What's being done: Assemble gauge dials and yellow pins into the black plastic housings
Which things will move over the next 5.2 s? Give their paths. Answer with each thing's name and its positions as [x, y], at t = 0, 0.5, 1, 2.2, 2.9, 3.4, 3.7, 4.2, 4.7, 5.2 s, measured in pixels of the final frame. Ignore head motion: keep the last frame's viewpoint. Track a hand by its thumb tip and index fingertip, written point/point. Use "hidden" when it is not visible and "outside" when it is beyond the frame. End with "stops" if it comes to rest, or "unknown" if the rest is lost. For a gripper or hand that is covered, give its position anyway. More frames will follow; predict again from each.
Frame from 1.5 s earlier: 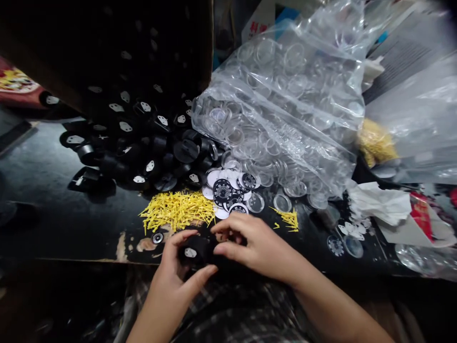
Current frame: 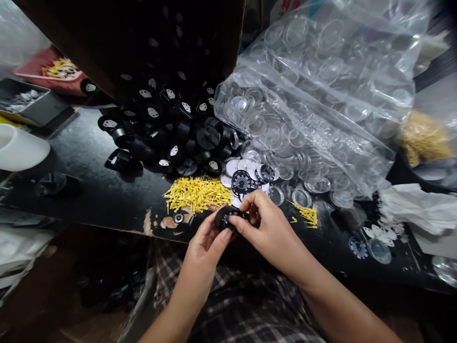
black round gauge housing: [226, 219] [193, 226] [203, 216] [202, 218] [199, 223] [195, 210] [220, 211] [219, 219] [220, 213] [227, 215]
black printed gauge dial: [228, 220] [193, 227] [203, 216] [202, 218] [200, 224] [195, 210] [221, 213] [224, 214] [226, 215] [229, 216]
yellow pointer pin: hidden hidden [220, 211] [284, 214] hidden hidden hidden hidden hidden hidden
left hand: [229, 227]/[225, 209] [194, 226]/[193, 214] [200, 217]/[206, 205] [205, 218]/[207, 208] [197, 223]/[200, 208] [202, 214]/[202, 200] [223, 219]/[221, 204] [224, 226]/[223, 215] [221, 221]/[218, 203] [222, 223]/[223, 206]
right hand: [236, 218]/[242, 216] [221, 207]/[222, 208] [222, 211]/[225, 215] [285, 214]/[288, 219] [230, 207]/[232, 209] [229, 220]/[230, 223] [231, 220]/[233, 224] [232, 226]/[238, 237] [232, 218]/[230, 219] [262, 206]/[263, 194]

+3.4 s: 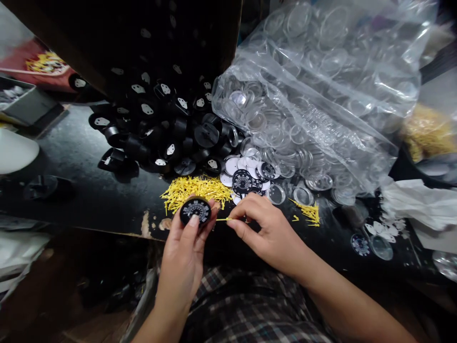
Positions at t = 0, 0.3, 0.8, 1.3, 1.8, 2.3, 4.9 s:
black round gauge housing: [195, 212] [220, 212] [220, 221] [221, 214] [228, 216] [237, 216] hidden
black printed gauge dial: [195, 212] [222, 214] [225, 215] [227, 216] [230, 217] [238, 217] hidden
yellow pointer pin: [223, 220] [224, 220] [225, 229] [228, 218] [230, 217] [237, 216] hidden
clear round plastic cover: [276, 194] [276, 194] [276, 194] [276, 194] [277, 195] [267, 202] hidden
left hand: [202, 216]/[202, 201] [224, 220]/[222, 205] [225, 228]/[224, 216] [222, 223]/[219, 204] [223, 224]/[224, 207] [223, 216]/[236, 208] unknown
right hand: [230, 221]/[231, 225] [232, 221]/[234, 226] [233, 228]/[240, 239] [234, 219]/[231, 220] [264, 206]/[265, 193] [276, 202]/[266, 189] unknown

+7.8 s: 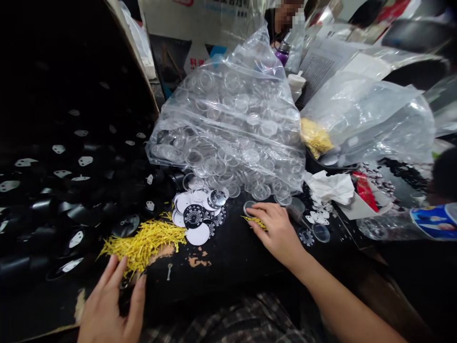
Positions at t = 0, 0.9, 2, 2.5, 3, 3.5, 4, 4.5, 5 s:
black round gauge housing: hidden [71, 275] [160, 288] [162, 281] [170, 264] [174, 271] [175, 289] [145, 290] [154, 274]
black printed gauge dial: hidden hidden [197, 217] [205, 219] [178, 265] [175, 273] [176, 290] [147, 290] [155, 273]
left hand: [142, 279]/[126, 255] [89, 269]/[54, 264] [141, 292]/[160, 264] [135, 287]/[162, 259] [154, 277]/[163, 252] [168, 281]/[172, 256] [175, 294]/[178, 271] [143, 291]/[149, 268] [152, 278]/[149, 256]
right hand: [251, 220]/[248, 210] [207, 257]/[200, 249] [197, 223]/[195, 211] [205, 221]/[204, 221] [182, 254]/[178, 255] [181, 260]/[184, 259] [185, 280]/[183, 273] [183, 250]/[187, 252] [173, 277]/[177, 279]

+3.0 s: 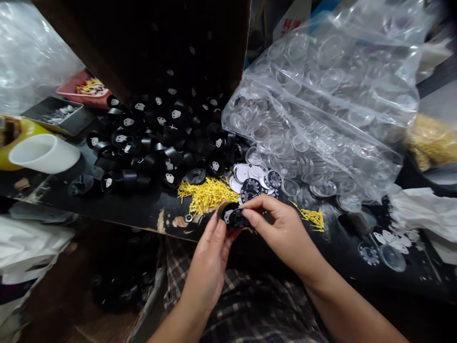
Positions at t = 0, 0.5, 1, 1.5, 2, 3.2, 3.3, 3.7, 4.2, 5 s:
black round gauge housing: [230, 215] [233, 222] [230, 237] [207, 227] [216, 218] [227, 223] [225, 222] [228, 223] [236, 221] [238, 230]
black printed gauge dial: [241, 218] [236, 224] [231, 238] [209, 228] [216, 218] [226, 222] [227, 223] [229, 224] [236, 221] [238, 231]
yellow pointer pin: hidden hidden hidden hidden [224, 225] [229, 232] [228, 226] [231, 223] [235, 221] hidden
clear round plastic cover: [291, 188] [291, 188] [291, 188] [291, 188] [291, 188] [291, 188] [291, 188] [291, 188] [291, 188] [238, 230]
left hand: [219, 219]/[222, 204] [227, 228]/[229, 211] [230, 240]/[232, 225] [207, 226]/[210, 212] [215, 220]/[211, 203] [229, 229]/[227, 214] [229, 230]/[227, 212] [224, 229]/[224, 218] [221, 218]/[230, 208] [237, 232]/[237, 213]
right hand: [247, 210]/[241, 210] [242, 216]/[244, 216] [240, 233]/[239, 227] [235, 210]/[238, 214] [234, 226]/[235, 230] [235, 233]/[246, 247] [238, 230]/[238, 234] [238, 224]/[236, 229] [289, 194]/[291, 195] [240, 218]/[235, 220]

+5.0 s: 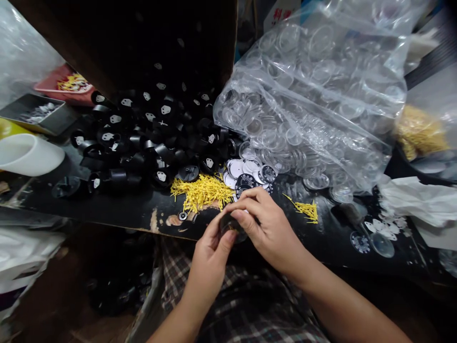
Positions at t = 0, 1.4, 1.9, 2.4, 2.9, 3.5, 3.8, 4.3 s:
black round gauge housing: [96, 182] [28, 194] [215, 229] [210, 220] [216, 214] [225, 224] [218, 233] [196, 222]
black printed gauge dial: hidden hidden [232, 213] [231, 217] [226, 217] [228, 226] [221, 235] [201, 222]
left hand: [232, 228]/[232, 209] [93, 196]/[51, 186] [211, 227]/[212, 213] [189, 219]/[205, 210] [213, 221]/[214, 206] [228, 231]/[226, 214] [220, 238]/[218, 221] [199, 223]/[197, 210]
right hand: [234, 213]/[229, 216] [208, 237]/[208, 244] [228, 218]/[230, 204] [237, 215]/[225, 204] [234, 212]/[226, 209] [235, 224]/[234, 215] [234, 231]/[226, 224] [218, 217]/[222, 217]

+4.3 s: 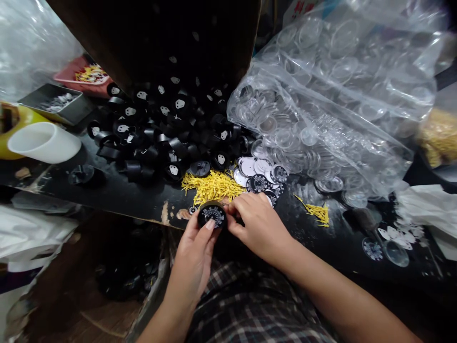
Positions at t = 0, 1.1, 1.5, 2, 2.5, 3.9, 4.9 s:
black round gauge housing: [211, 216] [228, 216] [228, 219] [231, 219] [235, 214] [245, 226] hidden
black printed gauge dial: [212, 217] [231, 217] [231, 218] [233, 220] [235, 215] hidden hidden
left hand: [210, 218]/[208, 204] [231, 225]/[227, 210] [233, 226]/[229, 214] [234, 224]/[233, 208] [229, 222]/[229, 208] [254, 233]/[253, 211] [120, 220]/[113, 196]
right hand: [228, 213]/[231, 214] [240, 222]/[242, 227] [241, 226]/[246, 235] [244, 229]/[248, 236] [244, 219]/[244, 223] [249, 200]/[255, 220] [218, 256]/[198, 240]

